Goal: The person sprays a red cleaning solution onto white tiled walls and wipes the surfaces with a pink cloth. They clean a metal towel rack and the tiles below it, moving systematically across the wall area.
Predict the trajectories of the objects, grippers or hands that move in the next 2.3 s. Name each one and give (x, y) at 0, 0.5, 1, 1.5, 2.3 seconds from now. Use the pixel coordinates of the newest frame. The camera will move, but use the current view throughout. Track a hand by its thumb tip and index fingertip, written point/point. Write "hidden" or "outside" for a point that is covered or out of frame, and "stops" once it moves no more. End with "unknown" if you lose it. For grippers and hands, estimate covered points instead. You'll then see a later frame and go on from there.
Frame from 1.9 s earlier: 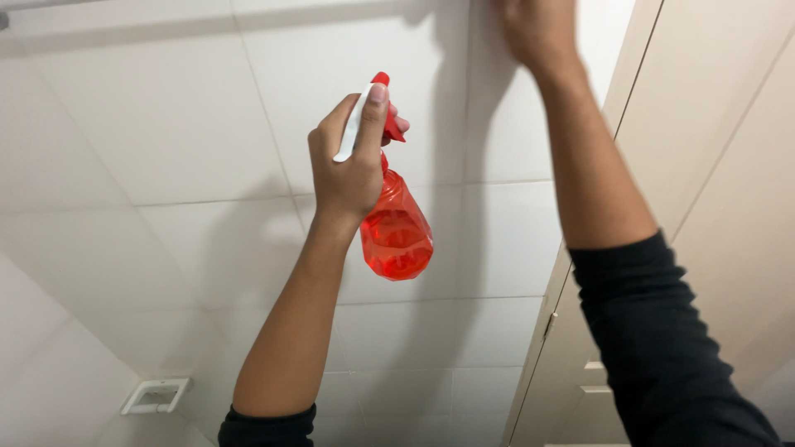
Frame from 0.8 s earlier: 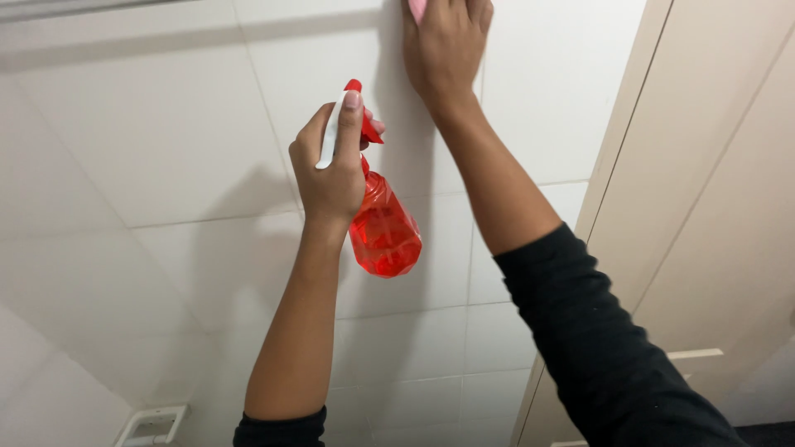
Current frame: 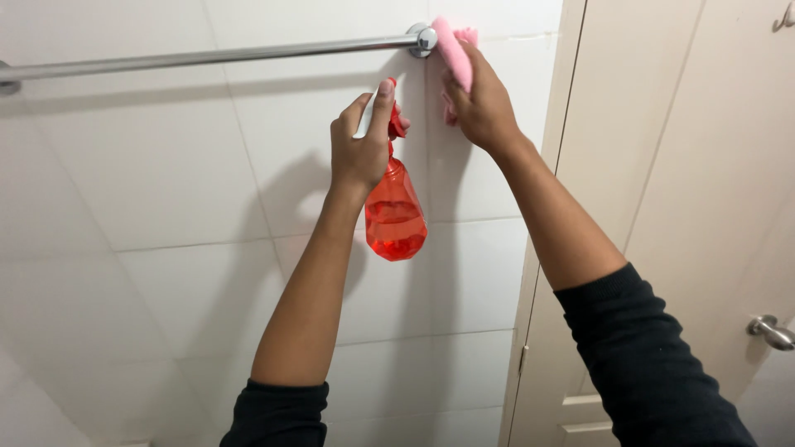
red spray bottle: (394, 191) (375, 186) (376, 188) (386, 184) (415, 166)
pink cloth: (456, 62) (471, 46) (427, 33) (422, 19) outside
left hand: (387, 83)/(398, 121) (391, 94)/(381, 127) (383, 91)/(377, 124) (392, 95)/(388, 120) (413, 86)/(402, 112)
right hand: (448, 73)/(455, 31) (458, 53)/(479, 18) (427, 49)/(441, 34) (420, 34)/(438, 19) (411, 2)/(414, 3)

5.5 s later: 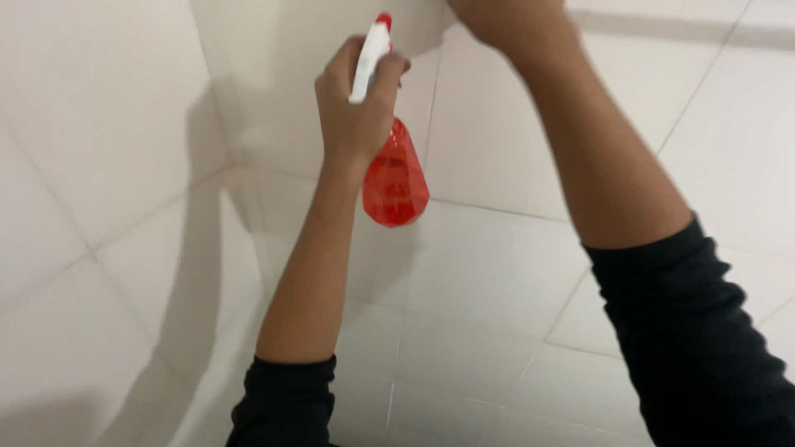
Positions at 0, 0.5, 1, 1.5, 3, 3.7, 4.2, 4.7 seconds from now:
red spray bottle: (394, 151) (405, 129) (403, 146) (399, 132) (411, 159) (392, 121) (396, 135) (407, 129)
left hand: (392, 53)/(397, 61) outside/(395, 50) (383, 7)/(402, 69) outside/(390, 54) (402, 31)/(412, 70) outside/(397, 24) (348, 8)/(376, 56) (379, 2)/(386, 61)

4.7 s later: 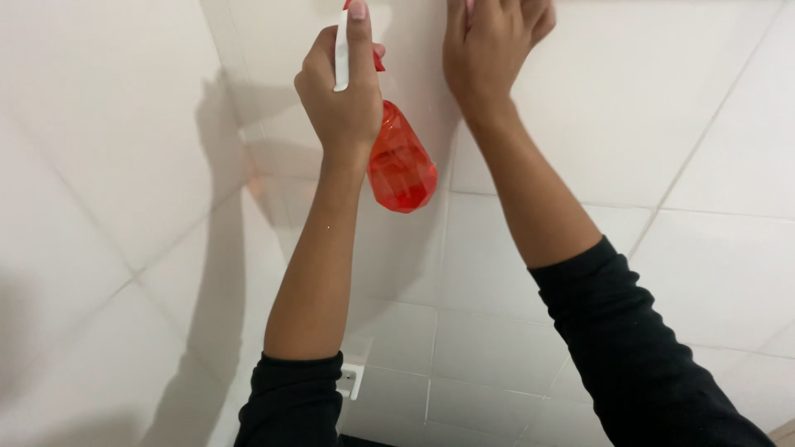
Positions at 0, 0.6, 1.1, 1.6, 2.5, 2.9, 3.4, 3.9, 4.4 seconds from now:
red spray bottle: (395, 135) (398, 147) (421, 168) (415, 175) (454, 306) (459, 186) (478, 152) (479, 167) (474, 179)
pink cloth: (437, 5) (455, 9) (478, 19) (468, 166) (454, 356) (520, 316) (619, 114) (608, 13) (470, 32)
left hand: (357, 13)/(369, 70) (367, 19)/(378, 75) (406, 42)/(415, 87) (402, 59)/(414, 99) (470, 265)/(469, 218) (466, 140)/(469, 109) (487, 102)/(485, 80) (480, 130)/(484, 103) (482, 111)/(480, 103)

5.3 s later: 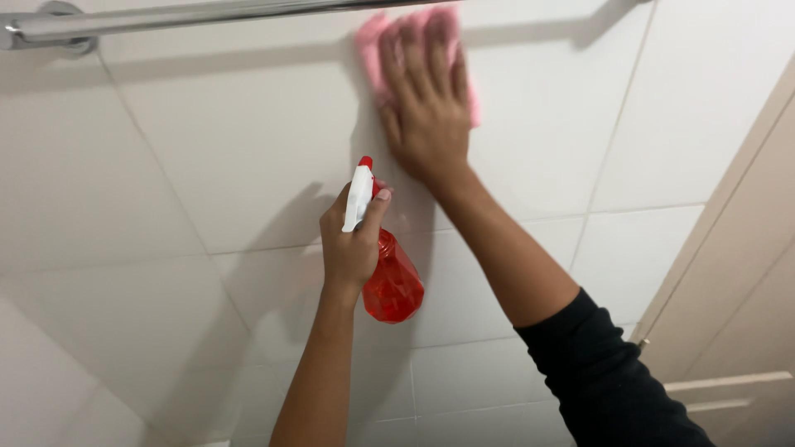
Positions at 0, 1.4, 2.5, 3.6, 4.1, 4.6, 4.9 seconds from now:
red spray bottle: (388, 258) (411, 289) (365, 330) (356, 338) (350, 328) (355, 328) (358, 326)
pink cloth: (416, 62) (574, 114) (440, 178) hidden hidden hidden (464, 145)
left hand: (382, 189)/(385, 190) (408, 212)/(419, 224) (371, 264)/(376, 269) (367, 265)/(361, 284) (358, 259)/(360, 270) (354, 260)/(362, 262) (352, 253)/(361, 258)
right hand: (388, 90)/(393, 36) (547, 127)/(570, 92) (423, 205)/(427, 170) unknown

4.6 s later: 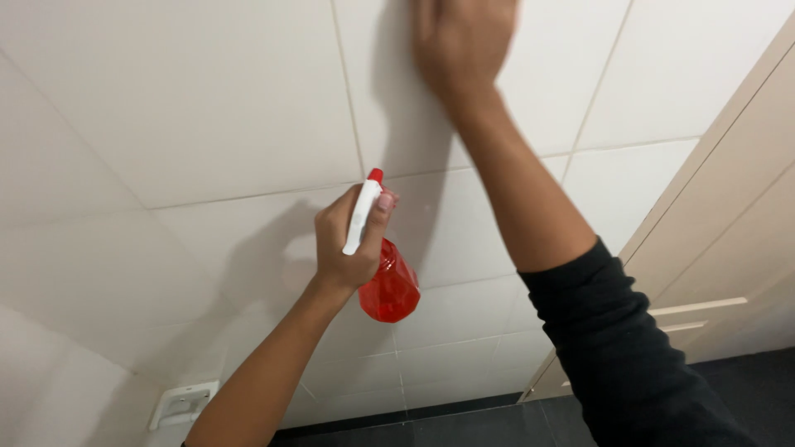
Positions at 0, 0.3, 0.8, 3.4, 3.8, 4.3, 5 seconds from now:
red spray bottle: (386, 263) (390, 261) (390, 263) (366, 266) (362, 271) (348, 270) (349, 260)
pink cloth: hidden (494, 76) (442, 148) (370, 52) (361, 35) (353, 88) (345, 147)
left hand: (386, 195)/(390, 200) (385, 187)/(389, 195) (373, 188)/(379, 188) (368, 229)/(373, 201) (363, 230)/(368, 207) (346, 231)/(349, 203) (341, 228)/(342, 201)

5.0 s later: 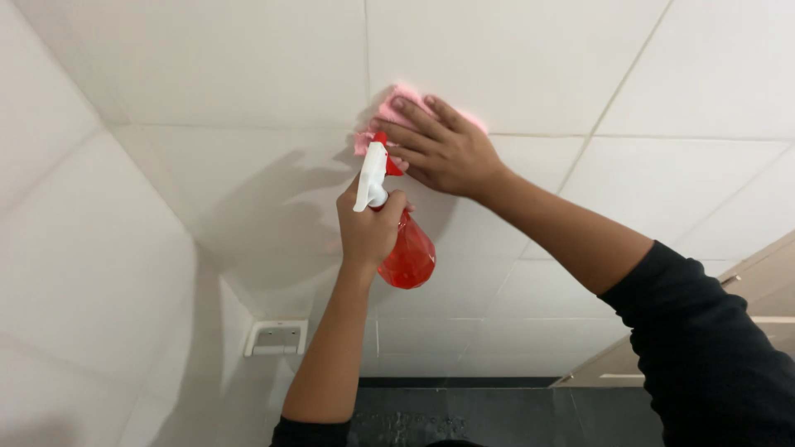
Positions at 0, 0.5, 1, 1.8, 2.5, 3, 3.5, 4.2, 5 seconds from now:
red spray bottle: (402, 233) (409, 248) (449, 217) (435, 235) (447, 216) (453, 228) (435, 241) (390, 233) (353, 187)
pink cloth: (410, 118) (512, 75) (578, 71) (429, 67) (436, 4) outside (645, 62) (539, 89) (444, 89)
left hand: (398, 200)/(402, 173) (400, 215)/(403, 186) (480, 138)/(468, 147) (429, 169)/(418, 171) (453, 157)/(451, 157) (451, 169)/(451, 163) (434, 177)/(435, 171) (378, 163)/(384, 163) (363, 106)/(356, 110)
right hand: (396, 153)/(374, 123) (483, 105)/(495, 67) (551, 90)/(578, 49) (403, 93)/(421, 41) (448, 26)/outside outside (557, 87)/(605, 47) (511, 111)/(531, 75) (419, 117)/(439, 74)

